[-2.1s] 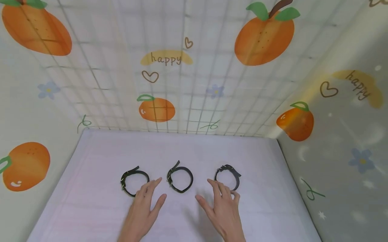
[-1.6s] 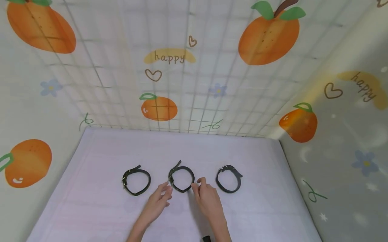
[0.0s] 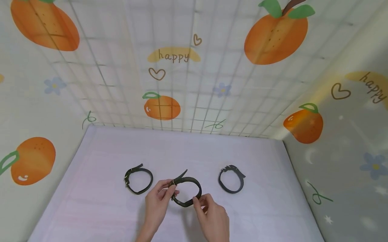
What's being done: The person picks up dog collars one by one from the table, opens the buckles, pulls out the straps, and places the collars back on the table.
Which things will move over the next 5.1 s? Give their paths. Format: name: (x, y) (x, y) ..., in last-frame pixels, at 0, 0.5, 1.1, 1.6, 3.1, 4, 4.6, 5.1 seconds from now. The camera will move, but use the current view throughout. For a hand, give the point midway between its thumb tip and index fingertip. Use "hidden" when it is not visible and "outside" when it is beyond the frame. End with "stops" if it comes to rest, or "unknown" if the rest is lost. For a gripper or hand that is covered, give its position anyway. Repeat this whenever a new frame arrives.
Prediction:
dark green dog collar: (186, 191) (188, 204) (189, 209) (194, 212) stops
left hand: (189, 180) (199, 196) (200, 200) (197, 196) (197, 196) (207, 208) (207, 207) (206, 205)
right hand: (208, 195) (201, 196) (200, 201) (203, 201) (205, 202) (208, 208) (212, 205) (207, 204)

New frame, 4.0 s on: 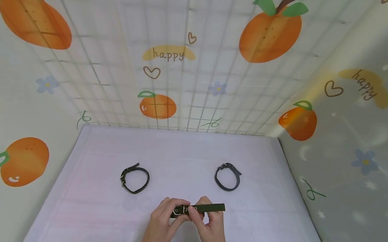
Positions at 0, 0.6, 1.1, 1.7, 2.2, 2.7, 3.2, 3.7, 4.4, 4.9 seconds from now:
dark green dog collar: (191, 210) (190, 212) (189, 209) (187, 210) (188, 214) (188, 213) (187, 216) stops
left hand: (203, 206) (203, 205) (202, 203) (200, 202) (202, 206) (200, 200) (196, 197) (196, 208) (196, 210) (193, 207)
right hand: (204, 206) (208, 203) (204, 202) (200, 203) (201, 206) (201, 203) (204, 207) (208, 206) (210, 206) (220, 199)

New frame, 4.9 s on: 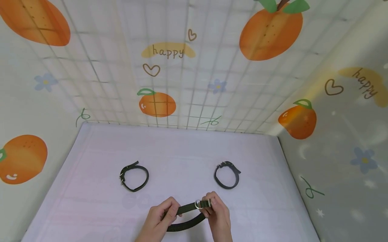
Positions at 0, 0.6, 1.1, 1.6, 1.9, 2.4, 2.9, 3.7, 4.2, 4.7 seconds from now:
dark green dog collar: (188, 216) (183, 217) (181, 191) (180, 168) (179, 160) (182, 150) (182, 140) (182, 140) (181, 140) (185, 140)
left hand: (192, 205) (162, 179) (144, 169) (144, 158) (147, 152) (154, 143) (158, 135) (158, 135) (157, 134) (170, 134)
right hand: (219, 197) (227, 184) (239, 171) (245, 161) (240, 155) (238, 146) (236, 139) (236, 138) (237, 139) (242, 140)

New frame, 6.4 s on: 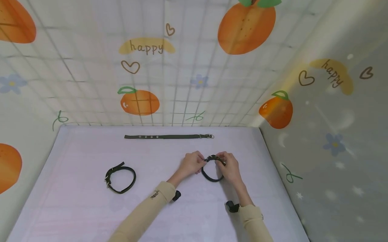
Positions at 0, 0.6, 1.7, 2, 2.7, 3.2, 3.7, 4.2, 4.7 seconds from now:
black dog collar: (213, 168) (210, 165) (188, 202) (181, 204) (184, 203) (184, 206) (183, 207) (182, 209) (185, 206)
left hand: (217, 159) (214, 155) (195, 189) (191, 194) (191, 196) (189, 196) (192, 200) (183, 197) (190, 198)
right hand: (228, 156) (226, 152) (207, 190) (202, 198) (193, 197) (194, 199) (192, 201) (194, 202) (199, 199)

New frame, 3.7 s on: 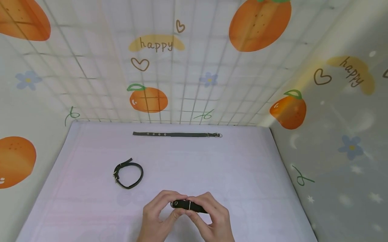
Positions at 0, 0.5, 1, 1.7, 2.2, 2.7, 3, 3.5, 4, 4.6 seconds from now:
black dog collar: (189, 206) (188, 208) (192, 205) (192, 206) (191, 207) (188, 205) (187, 207) (187, 218) (187, 210) (190, 209)
left hand: (198, 200) (189, 196) (197, 198) (203, 205) (204, 204) (200, 201) (198, 202) (199, 205) (200, 203) (198, 201)
right hand: (199, 201) (200, 201) (205, 199) (203, 202) (208, 201) (201, 200) (200, 201) (198, 208) (202, 198) (205, 199)

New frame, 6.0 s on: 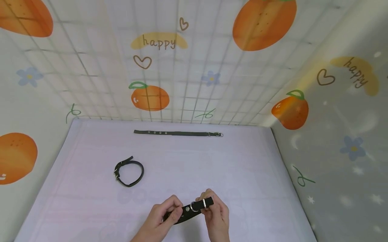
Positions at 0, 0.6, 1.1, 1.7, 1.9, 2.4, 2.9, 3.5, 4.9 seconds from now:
black dog collar: (189, 211) (188, 214) (185, 224) (180, 192) (178, 173) (178, 156) (178, 144) stops
left hand: (195, 207) (197, 207) (174, 189) (146, 164) (141, 160) (146, 151) (152, 141) (154, 139) (140, 147)
right hand: (216, 197) (212, 200) (228, 185) (242, 162) (245, 157) (238, 148) (232, 139) (232, 137) (190, 141)

